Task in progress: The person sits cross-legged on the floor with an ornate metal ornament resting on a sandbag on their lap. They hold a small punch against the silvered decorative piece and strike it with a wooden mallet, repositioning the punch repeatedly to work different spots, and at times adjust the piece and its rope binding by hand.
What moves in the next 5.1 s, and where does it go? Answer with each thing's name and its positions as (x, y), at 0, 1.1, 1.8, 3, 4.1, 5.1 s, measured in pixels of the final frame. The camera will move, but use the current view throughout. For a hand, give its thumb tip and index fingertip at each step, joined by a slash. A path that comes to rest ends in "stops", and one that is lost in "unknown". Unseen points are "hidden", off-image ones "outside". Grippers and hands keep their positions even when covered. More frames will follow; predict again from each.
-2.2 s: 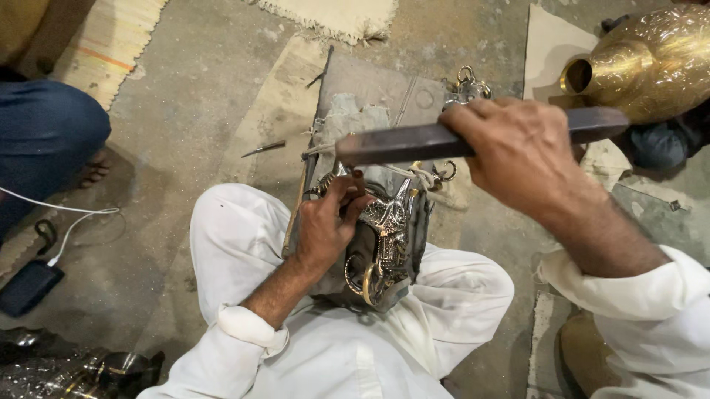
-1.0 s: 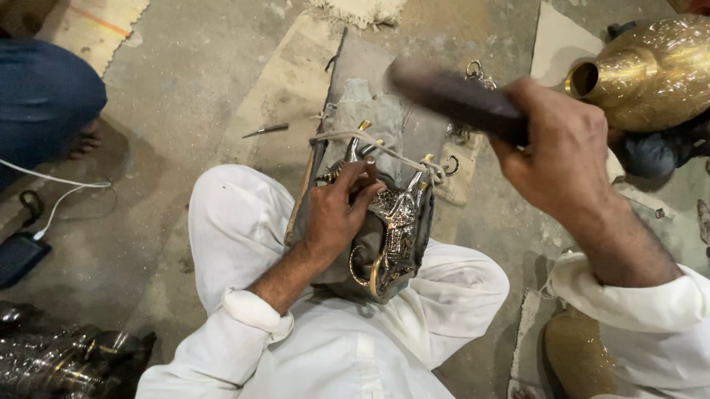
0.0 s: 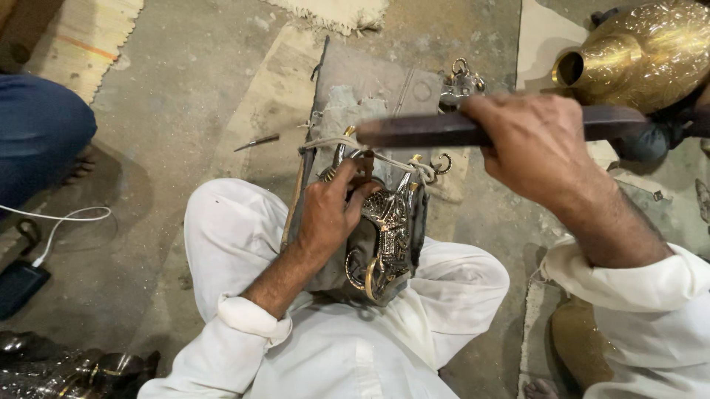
dark wooden mallet stick: (499, 127) (501, 135) (497, 158) (492, 160) (488, 182) (487, 186)
small brown metal punch: (366, 167) (354, 161) (386, 162) (379, 156) (397, 169) (389, 158)
left hand: (373, 185)/(364, 169) (370, 176)/(357, 158) (387, 185)/(376, 161) (385, 177)/(377, 149) (391, 189)/(393, 161) (386, 181)/(389, 151)
right hand: (494, 132)/(477, 109) (494, 147)/(479, 119) (493, 168)/(491, 144) (482, 174)/(486, 151) (478, 187)/(487, 169) (478, 197)/(476, 171)

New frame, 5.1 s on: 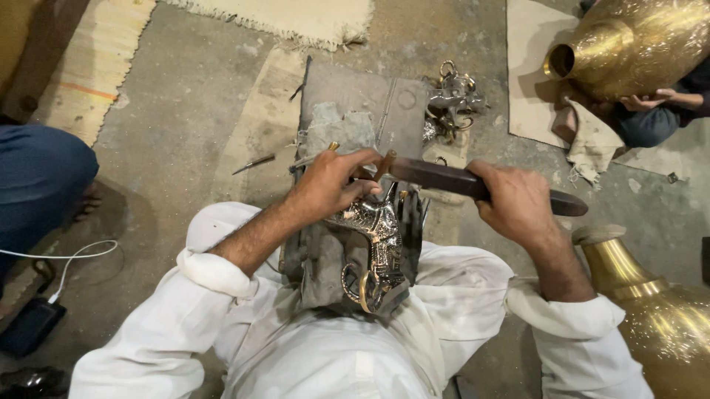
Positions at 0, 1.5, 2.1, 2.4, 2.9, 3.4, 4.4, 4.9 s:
dark wooden mallet stick: (486, 186) (493, 205) (462, 231) (433, 259) (469, 256) (479, 251) (452, 256) (467, 265)
small brown metal punch: (383, 167) (403, 186) (404, 182) (406, 206) (409, 208) (411, 209) (407, 206) (409, 218)
left hand: (382, 190)/(382, 161) (386, 210)/(401, 180) (390, 205)/(403, 176) (385, 222)/(407, 199) (387, 226)/(404, 204) (389, 225)/(409, 205) (390, 225)/(411, 202) (387, 231)/(408, 213)
right hand: (478, 198)/(474, 172) (467, 218)/(480, 201) (441, 245)/(450, 222) (412, 265)/(422, 251) (446, 253)/(465, 238) (448, 254)/(465, 244) (441, 267)/(454, 248) (437, 264)/(451, 254)

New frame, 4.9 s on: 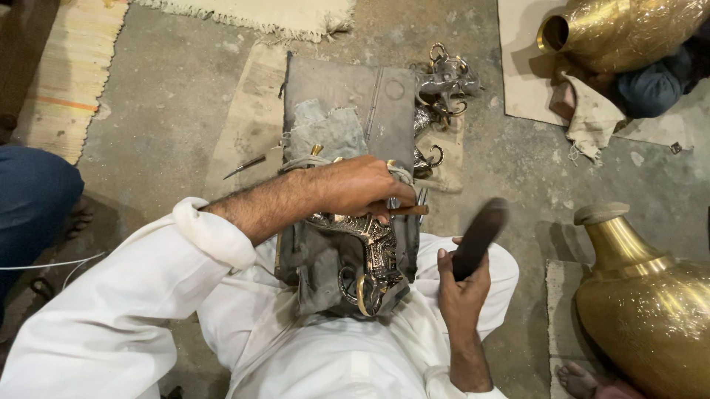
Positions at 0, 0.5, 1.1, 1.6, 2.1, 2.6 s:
dark wooden mallet stick: (469, 253) (464, 258) (461, 256) (503, 258) (443, 256) (446, 181)
small brown metal punch: (407, 211) (407, 212) (407, 213) (407, 210) (364, 183) (354, 191)
left hand: (386, 225)/(406, 205) (387, 223)/(397, 206) (387, 226)/(397, 206) (385, 224)/(406, 205) (369, 200)/(364, 168) (364, 202)/(354, 180)
right hand: (439, 254)/(453, 243) (446, 257)/(463, 245) (453, 256)/(467, 248) (454, 255)/(473, 246) (422, 270)/(427, 253) (440, 184)/(445, 169)

